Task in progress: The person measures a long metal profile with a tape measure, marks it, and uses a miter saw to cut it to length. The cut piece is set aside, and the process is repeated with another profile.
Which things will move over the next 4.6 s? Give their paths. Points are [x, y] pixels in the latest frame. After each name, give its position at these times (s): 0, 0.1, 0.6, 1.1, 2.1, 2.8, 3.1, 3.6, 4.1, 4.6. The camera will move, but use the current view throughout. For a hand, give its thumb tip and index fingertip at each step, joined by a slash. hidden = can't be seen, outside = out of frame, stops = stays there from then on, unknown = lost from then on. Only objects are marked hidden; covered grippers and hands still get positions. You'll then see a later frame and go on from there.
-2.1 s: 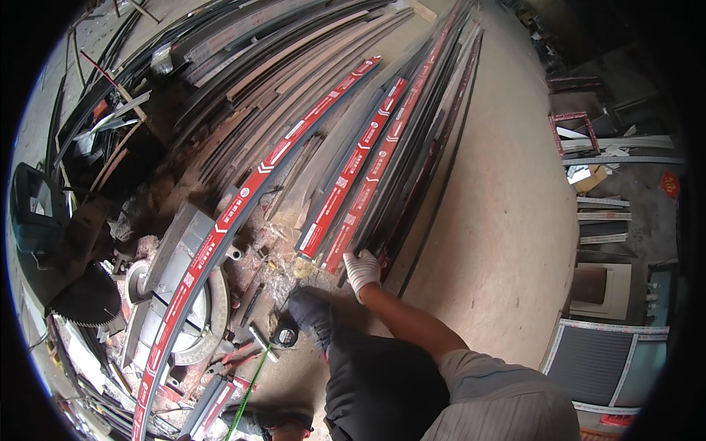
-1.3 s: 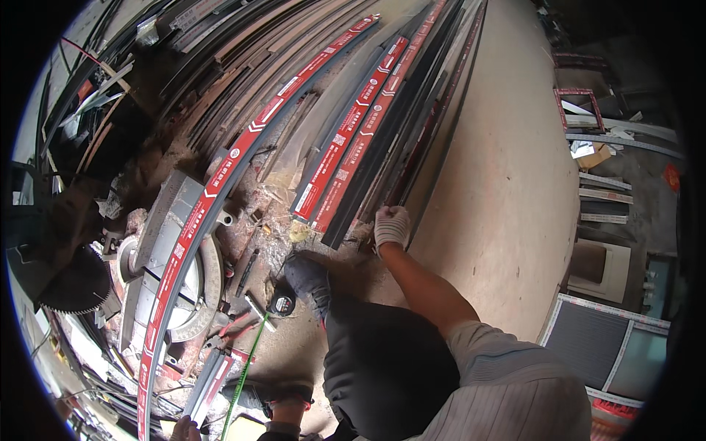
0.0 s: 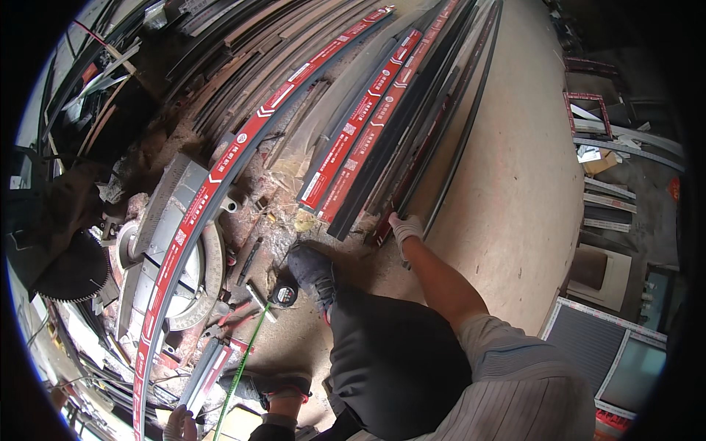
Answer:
very long gray profile with faded red film: [388, 101] [388, 101] [388, 101] [388, 101] [388, 101] [401, 86] [405, 83] [395, 72] [408, 94] [404, 93]
long narrow dark profile with maroon film: [442, 119] [446, 120] [454, 109] stops
right hand: [395, 212]/[407, 218] [394, 213]/[405, 217] [422, 231]/[436, 237] [403, 224]/[406, 232] [333, 194]/[335, 199] [350, 178]/[341, 198] [359, 167]/[344, 181] [341, 156]/[326, 178] [347, 185]/[349, 209] [339, 184]/[343, 204]

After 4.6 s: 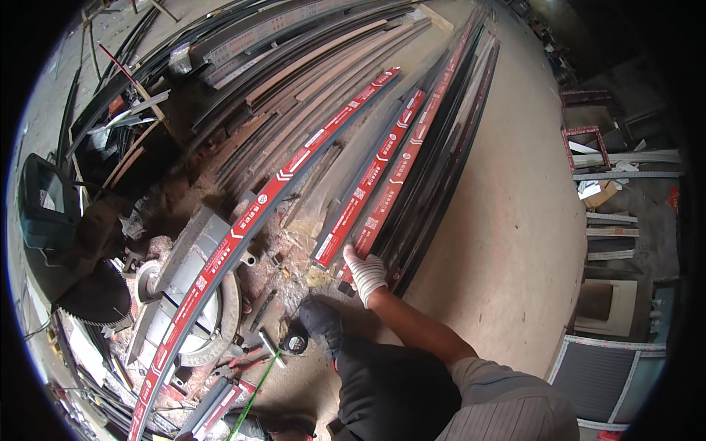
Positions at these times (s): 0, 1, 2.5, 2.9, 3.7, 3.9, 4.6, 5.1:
very long gray profile with faded red film: [407, 158] [404, 161] [394, 164] stops
right hand: [347, 244]/[351, 262] [349, 244]/[353, 263] [361, 249]/[371, 259] [357, 244]/[366, 251] [356, 249]/[358, 256] stops

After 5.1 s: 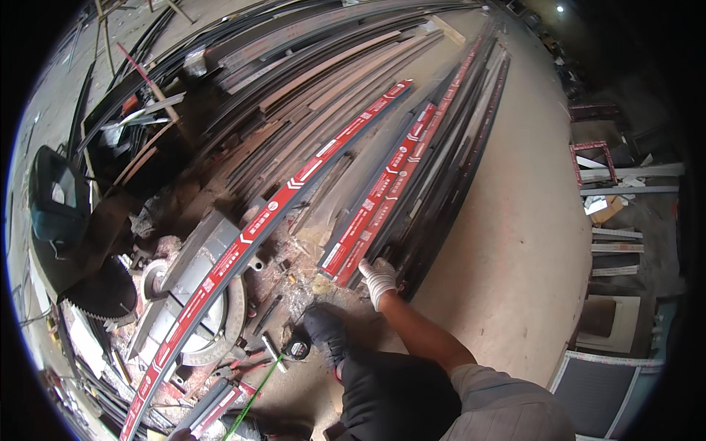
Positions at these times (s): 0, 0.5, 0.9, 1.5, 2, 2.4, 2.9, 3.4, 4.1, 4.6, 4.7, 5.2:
medium-length gray profile with red film: [252, 232] [252, 232] [252, 232] [252, 248] [296, 226] [317, 194] [338, 194] [359, 182] [348, 139] [329, 146] [318, 146] [300, 122]
left hand: outside/[187, 431] [188, 433]/[178, 422] [163, 391]/[134, 368] [158, 400]/[151, 393] [193, 418]/[179, 404] [188, 428]/[176, 414] [232, 378]/[216, 357] [221, 417]/[212, 406] [278, 309]/[256, 286] [261, 320]/[236, 297] [257, 309]/[233, 288] [228, 301]/[197, 281]
right hand: [362, 258]/[364, 266] [379, 256]/[383, 256] [393, 248]/[397, 250] [268, 319]/[273, 317] [236, 301]/[231, 302] [305, 188]/[299, 192] [300, 216]/[299, 217] [350, 168]/[349, 173] [297, 199]/[296, 202] [303, 165]/[299, 172] [280, 195]/[277, 199] [245, 177]/[253, 181]

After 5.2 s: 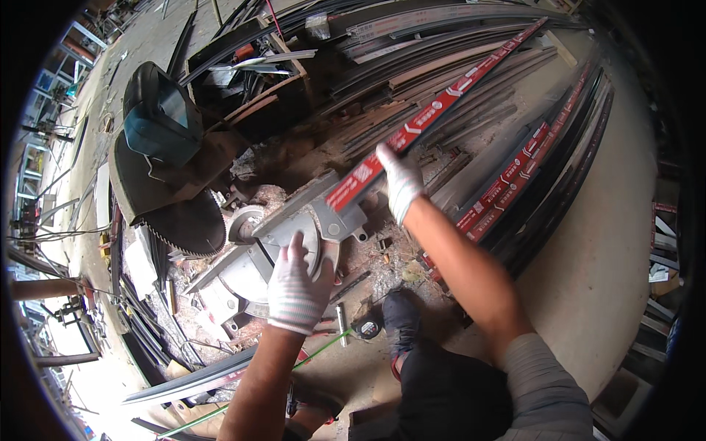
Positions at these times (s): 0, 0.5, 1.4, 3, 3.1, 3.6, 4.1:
medium-length gray profile with red film: [436, 108] [419, 72] [399, 93] stops
very long gray profile with faded red film: [513, 187] [513, 187] [510, 187] [507, 161] [503, 163] [485, 155] [479, 157]
left hand: [326, 264]/[300, 236] [328, 363]/[320, 347] [322, 345]/[320, 333] [402, 269]/[392, 228] [403, 267]/[397, 226] [376, 249]/[370, 221] [377, 249]/[366, 221]
right hand: [375, 146]/[378, 153] [358, 124]/[361, 124] [458, 242]/[458, 249] [441, 218]/[429, 234] [423, 224]/[415, 238] [450, 229]/[465, 241] [435, 226]/[452, 235]

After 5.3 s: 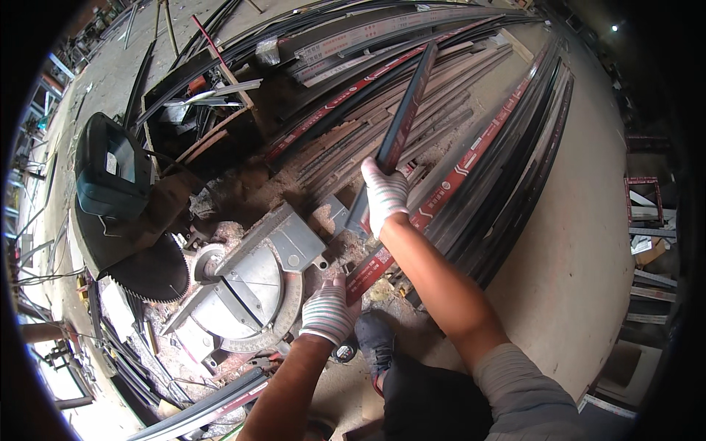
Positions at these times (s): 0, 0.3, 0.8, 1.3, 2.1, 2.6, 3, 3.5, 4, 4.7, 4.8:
very long gray profile with faded red film: [463, 168] [465, 169] [466, 170] [453, 174] [433, 185] [426, 195] [420, 216] [469, 160] [454, 196] [434, 229] [430, 229]
short gray profile with red film: [397, 132] [376, 106] [337, 98] [321, 91] stops
long wide black profile: [489, 206] [489, 206] [489, 206] [489, 206] [489, 206] [489, 206] [464, 227] [488, 187] [466, 210] [457, 235] [457, 230]
left hand: [357, 301]/[340, 277] [361, 303]/[344, 281] [361, 306]/[343, 282] [351, 297]/[333, 271] [347, 281]/[330, 262] [351, 291]/[334, 272] [358, 294]/[350, 289] [355, 296]/[343, 285] [368, 305]/[360, 304] [345, 293]/[360, 304] [342, 292]/[358, 302]
right hand: [367, 157]/[368, 165] [340, 121]/[345, 133] [296, 151]/[301, 154] [411, 238]/[409, 232] [439, 269]/[459, 262] [434, 263]/[441, 268] [432, 253]/[433, 248] [420, 260]/[416, 271] [407, 260]/[409, 262] [408, 262]/[412, 252] [411, 256]/[412, 246]

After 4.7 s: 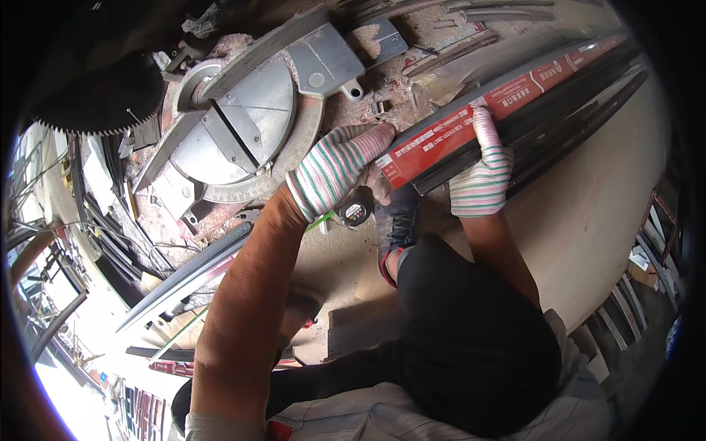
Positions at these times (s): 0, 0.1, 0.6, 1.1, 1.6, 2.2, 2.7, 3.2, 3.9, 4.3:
very long gray profile with faded red film: [527, 88] [525, 84] [522, 75] [491, 54] [456, 49] [449, 67] [453, 75] [441, 49] [527, 40] outside
long wide black profile: [541, 112] [537, 107] [547, 98] [518, 79] [524, 78] [506, 85] [498, 81] [495, 83] [558, 59] [558, 59]
left hand: [386, 130]/[400, 151] [383, 127]/[397, 149] [375, 131]/[396, 154] [359, 118]/[365, 129] [273, 128]/[290, 139] [272, 145]/[289, 155] [285, 156]/[299, 164] [262, 129]/[281, 138] [268, 160]/[278, 174] [201, 152]/[215, 158]
right hand: [478, 116]/[474, 109] [483, 110]/[477, 102] [505, 100]/[486, 89] [472, 118]/[449, 115] [442, 124]/[439, 142] [441, 114]/[447, 124] [420, 104]/[409, 112] [421, 130]/[423, 143] [445, 70]/[448, 55] [422, 18]/[423, 0]

